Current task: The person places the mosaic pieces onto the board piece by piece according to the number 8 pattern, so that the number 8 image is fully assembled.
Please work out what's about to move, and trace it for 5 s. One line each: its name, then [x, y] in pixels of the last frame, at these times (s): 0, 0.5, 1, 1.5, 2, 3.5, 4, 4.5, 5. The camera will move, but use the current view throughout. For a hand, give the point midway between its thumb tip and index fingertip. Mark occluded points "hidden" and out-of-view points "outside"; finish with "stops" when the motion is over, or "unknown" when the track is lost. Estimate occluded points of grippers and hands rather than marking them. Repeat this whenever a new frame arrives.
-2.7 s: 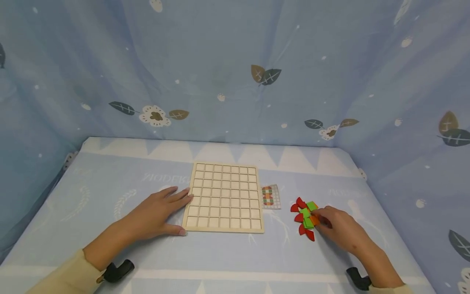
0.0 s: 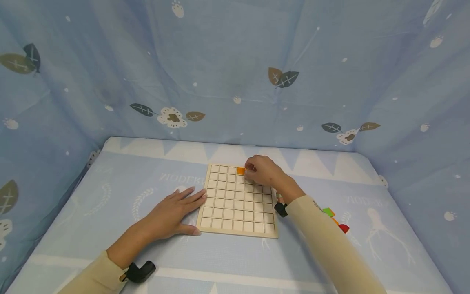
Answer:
red quarter-circle mosaic tile: hidden hidden hidden hidden [323, 209] [250, 171] stops
right hand: [243, 173] [281, 179] [310, 204] [315, 213] [315, 214] [248, 168] [248, 170] [267, 175] [298, 195]

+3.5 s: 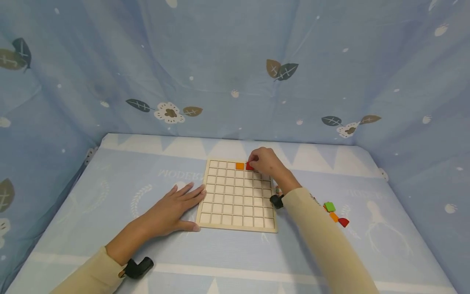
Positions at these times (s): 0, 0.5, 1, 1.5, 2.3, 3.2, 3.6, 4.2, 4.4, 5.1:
green square mosaic tile: hidden hidden hidden [322, 223] [324, 226] [286, 188] [262, 175] [248, 173] stops
right hand: [247, 164] [247, 166] [266, 170] [297, 190] [324, 232] [286, 193] [261, 178] [246, 175] [246, 175] [256, 175]

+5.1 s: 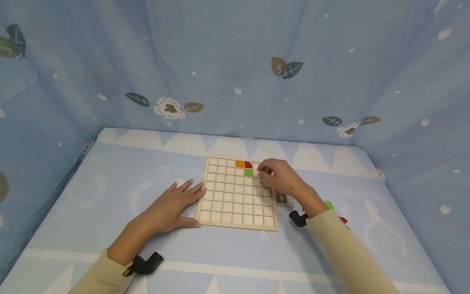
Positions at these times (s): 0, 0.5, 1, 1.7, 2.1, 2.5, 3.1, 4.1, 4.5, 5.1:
red quarter-circle mosaic tile: hidden [328, 219] hidden hidden hidden hidden [328, 218] [289, 185] [255, 178] [246, 180]
right hand: [256, 173] [299, 190] [310, 212] [319, 213] [319, 214] [318, 216] [325, 224] [290, 189] [257, 180] [251, 181]

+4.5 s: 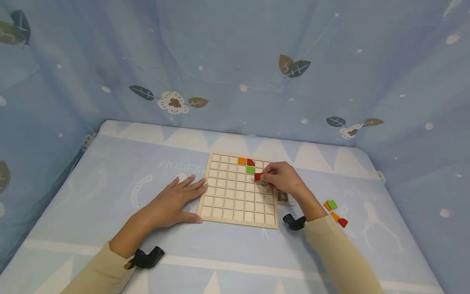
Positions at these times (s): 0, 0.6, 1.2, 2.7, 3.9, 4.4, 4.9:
orange square mosaic tile: [320, 209] [320, 209] [320, 209] hidden [318, 210] [316, 206] [277, 183]
right hand: [260, 178] [253, 179] [244, 179] [306, 200] [321, 214] [319, 207] [281, 183]

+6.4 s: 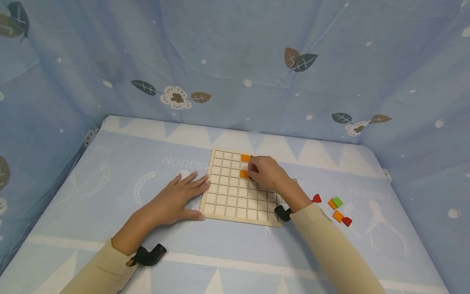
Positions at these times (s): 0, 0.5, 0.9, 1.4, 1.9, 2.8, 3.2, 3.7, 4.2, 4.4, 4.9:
red quarter-circle mosaic tile: [317, 198] [317, 198] [317, 198] [318, 199] [318, 199] [300, 181] [260, 173] [234, 171] stops
right hand: [247, 174] [287, 176] [313, 188] [315, 198] [315, 196] [298, 179] [259, 171] [232, 169] [230, 173] [232, 172] [255, 164]

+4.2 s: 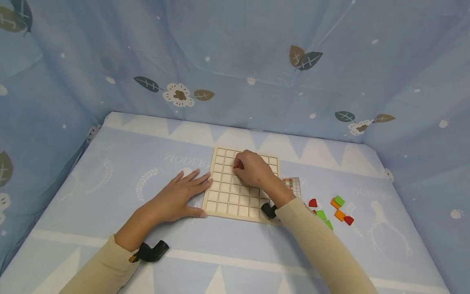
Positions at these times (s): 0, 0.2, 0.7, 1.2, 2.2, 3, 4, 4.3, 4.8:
green square mosaic tile: [328, 224] [328, 224] hidden hidden hidden [326, 220] [306, 192] [288, 171] [254, 156]
right hand: [232, 171] [234, 170] [258, 162] [299, 167] [323, 223] [328, 225] [306, 196] [289, 175] [255, 159]

